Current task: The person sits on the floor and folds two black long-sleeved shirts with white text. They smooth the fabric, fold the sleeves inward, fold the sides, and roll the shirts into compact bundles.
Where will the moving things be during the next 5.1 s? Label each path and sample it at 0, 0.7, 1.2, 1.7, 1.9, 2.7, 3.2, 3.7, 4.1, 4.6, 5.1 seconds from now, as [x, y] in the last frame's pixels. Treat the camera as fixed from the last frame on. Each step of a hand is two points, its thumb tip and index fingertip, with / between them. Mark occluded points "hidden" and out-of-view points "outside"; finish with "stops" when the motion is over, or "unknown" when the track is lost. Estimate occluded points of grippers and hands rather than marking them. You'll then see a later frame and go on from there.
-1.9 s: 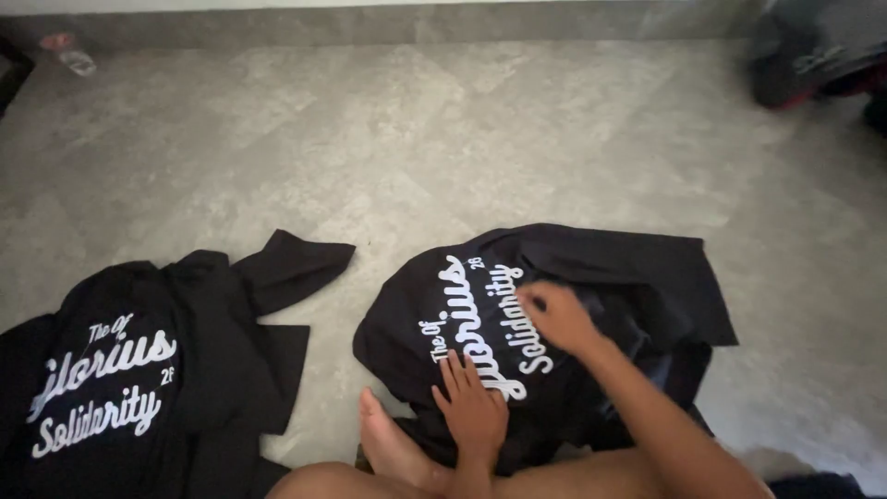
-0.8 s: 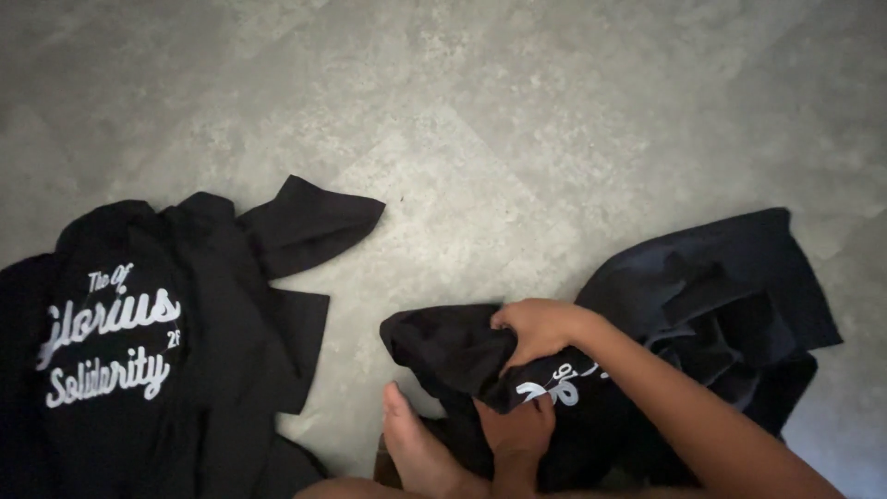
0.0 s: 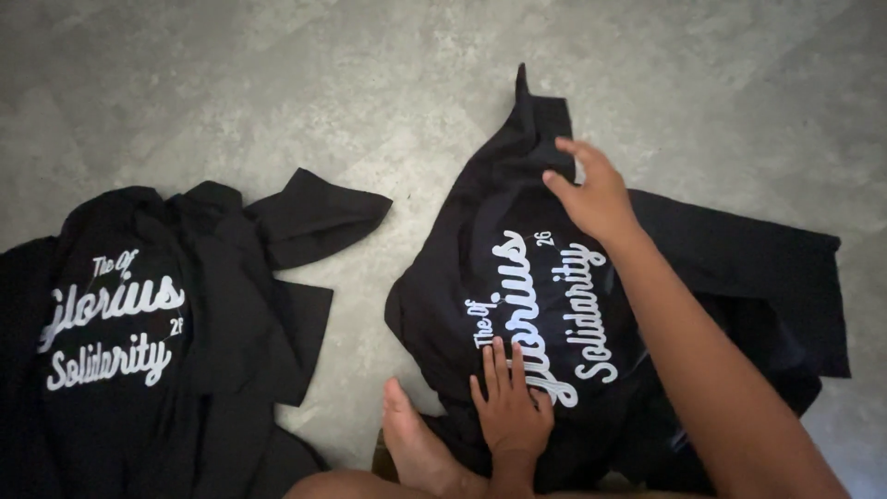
black shirt with white lettering: [635, 316] [632, 316] [628, 312] [625, 310] [608, 292] [628, 329] [559, 299] [558, 291] [542, 291] [554, 299] [547, 290]
left hand: [534, 391]/[515, 343] [536, 393]/[515, 344] [534, 390]/[513, 342] [535, 377]/[512, 331] [510, 342]/[492, 296] [524, 372]/[494, 347] [462, 320]/[440, 296] [461, 311]/[438, 288] [452, 307]/[429, 282] [408, 331]/[389, 293] [363, 348]/[338, 342]
right hand: [549, 174]/[557, 143] [566, 177]/[589, 199] [627, 127]/[655, 110] [772, 304]/[814, 285] [801, 336]/[830, 329] outside [878, 199]/[874, 213] [793, 230]/[821, 245] [781, 325]/[772, 337] [745, 364]/[753, 386] [717, 403]/[715, 398]

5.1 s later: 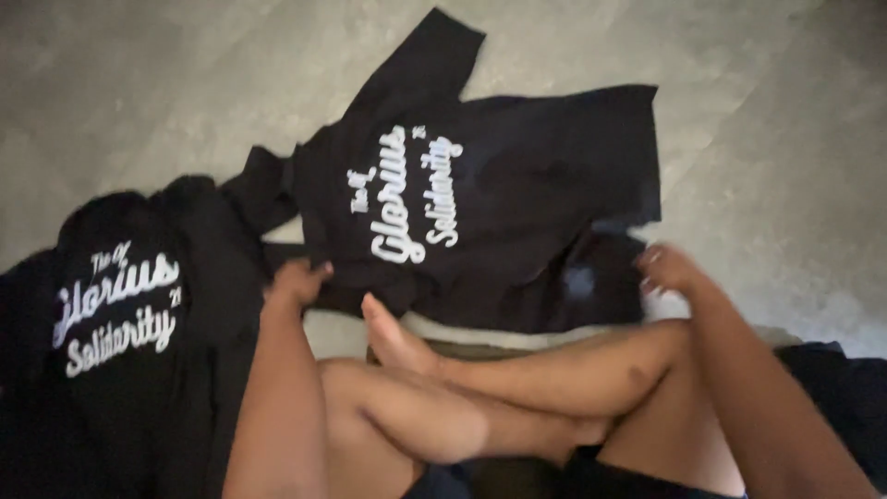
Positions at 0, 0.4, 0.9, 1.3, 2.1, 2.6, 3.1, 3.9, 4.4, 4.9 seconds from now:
black shirt with white lettering: [478, 197] [483, 196] [496, 194] [486, 183] [511, 120] [524, 131] [527, 143] stops
left hand: [333, 266]/[314, 272] [340, 271]/[313, 281] [365, 259]/[342, 247] [479, 279]/[450, 250] [459, 235]/[420, 203] [408, 261]/[385, 266] [419, 275]/[401, 261] [431, 273]/[410, 257] [438, 290]/[438, 280] [438, 292]/[437, 280]
right hand: [638, 266]/[639, 266] [622, 259]/[648, 257] [663, 236]/[691, 217] [493, 208]/[504, 167] [469, 154]/[486, 104] [598, 268]/[590, 230] [473, 278]/[466, 284] [437, 320]/[439, 318] [630, 234]/[629, 222] [689, 247]/[699, 246]

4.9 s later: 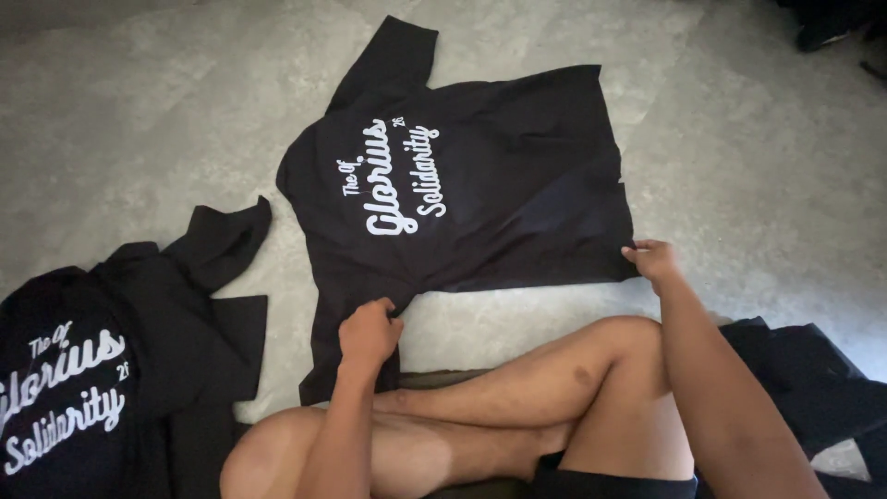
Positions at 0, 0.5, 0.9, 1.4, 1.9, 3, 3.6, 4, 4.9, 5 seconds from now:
black shirt with white lettering: [460, 176] [461, 176] [460, 174] [461, 178] [465, 189] [460, 192] [457, 195] [445, 198] [464, 196] [467, 195]
left hand: [393, 323]/[391, 312] [392, 321]/[390, 312] [388, 317]/[385, 310] [389, 322]/[388, 321] [395, 332]/[390, 330] [344, 354]/[327, 353] [307, 343]/[308, 344] [372, 349]/[357, 327] [342, 337]/[347, 318] [343, 337]/[348, 319]
right hand: [624, 248]/[634, 246] [636, 233]/[634, 232] [675, 238]/[665, 235] [632, 255]/[646, 263] [642, 288]/[647, 301] [429, 375]/[415, 349] [385, 387]/[390, 385] [407, 349]/[410, 348] [629, 312]/[629, 302] [633, 319]/[622, 305]

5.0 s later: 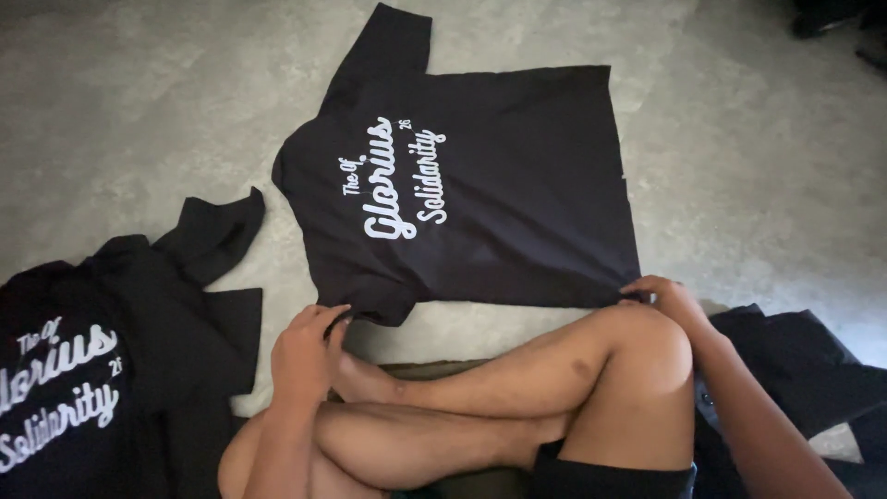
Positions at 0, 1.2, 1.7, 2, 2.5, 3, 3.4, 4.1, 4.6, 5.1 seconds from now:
black shirt with white lettering: [466, 182] [469, 216] [470, 202] [464, 204] [460, 215] [465, 221] [466, 218] [464, 220] [463, 219] [460, 211]
left hand: [343, 325]/[347, 308] [305, 242]/[325, 225] [330, 234]/[324, 261] [356, 270]/[319, 273] [360, 284]/[327, 282] [360, 289]/[323, 286] [349, 275]/[328, 280] [318, 252]/[315, 251] [324, 249]/[317, 251] [398, 264]/[376, 236]
right hand: [631, 305]/[620, 292] [662, 222]/[660, 222] [630, 196]/[648, 203] [556, 216]/[563, 186] [472, 284]/[468, 259] [477, 310]/[476, 299] [519, 247]/[517, 227] [639, 204]/[644, 210] [628, 210]/[640, 214] [447, 221]/[444, 190]

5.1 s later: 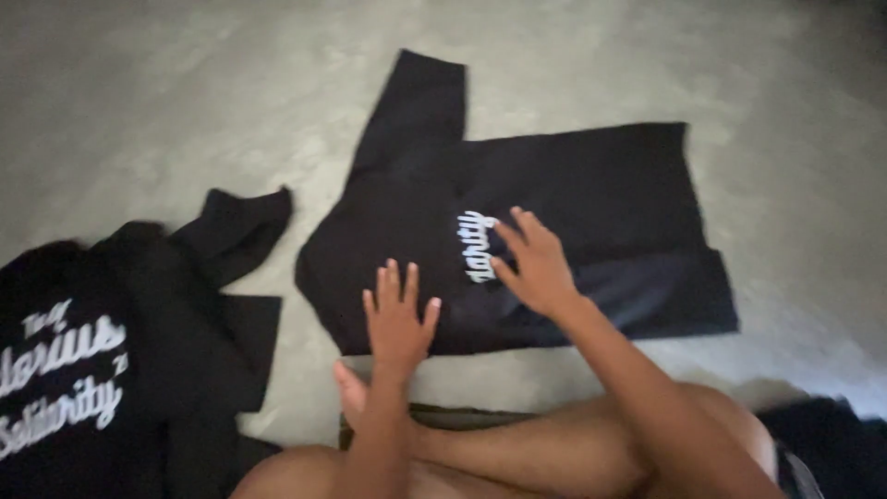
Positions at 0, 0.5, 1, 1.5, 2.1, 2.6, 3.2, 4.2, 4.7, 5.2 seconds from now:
black shirt with white lettering: [513, 249] [509, 241] [500, 236] [503, 243] [521, 264] [514, 261] [528, 281] [532, 278] [534, 266] [485, 250]
left hand: [434, 300]/[413, 264] [429, 301]/[410, 265] [428, 299]/[408, 263] [433, 299]/[410, 267] [448, 338]/[408, 320] [358, 326]/[357, 341] [374, 353]/[380, 384] [474, 297]/[445, 260] [481, 270]/[454, 237] [436, 244]/[414, 203]
right hand: [495, 259]/[497, 224] [416, 222]/[413, 190] [429, 105]/[444, 101] [459, 287]/[416, 281] [622, 157]/[618, 137] [726, 190]/[716, 190] [732, 257]/[718, 252] [657, 243]/[660, 204] [494, 232]/[484, 194] [666, 270]/[672, 235]

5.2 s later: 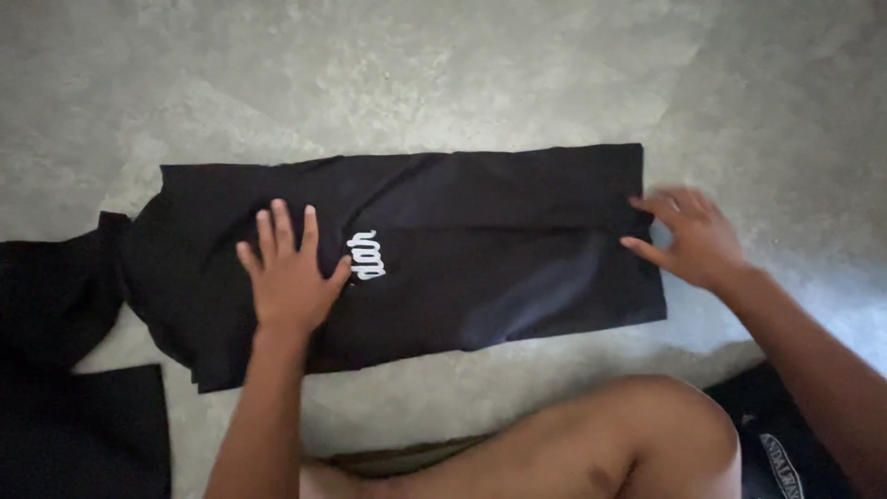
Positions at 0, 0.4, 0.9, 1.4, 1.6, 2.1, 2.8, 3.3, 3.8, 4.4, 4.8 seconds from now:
black shirt with white lettering: [413, 256] [420, 258] [423, 268] [420, 274] [411, 277] [435, 273] [429, 272] [428, 271] [428, 276] [444, 278] [429, 292]
left hand: [349, 263]/[310, 212] [406, 289]/[384, 284] [405, 301]/[381, 301] [452, 293]/[441, 285] [561, 287]/[553, 278] [594, 293]/[557, 285] [537, 292]/[497, 299] [470, 254]/[469, 229] [455, 262]/[452, 239] [292, 332]/[240, 307] [351, 331]/[301, 285]
right hand: [628, 247]/[633, 202] [635, 294]/[649, 285] [646, 327]/[651, 327] [641, 316]/[645, 304] [634, 320]/[638, 332] [654, 306]/[672, 276] [645, 283]/[639, 289] [642, 265]/[639, 240] [673, 250]/[676, 224] [558, 277]/[554, 218] [343, 277]/[321, 226]

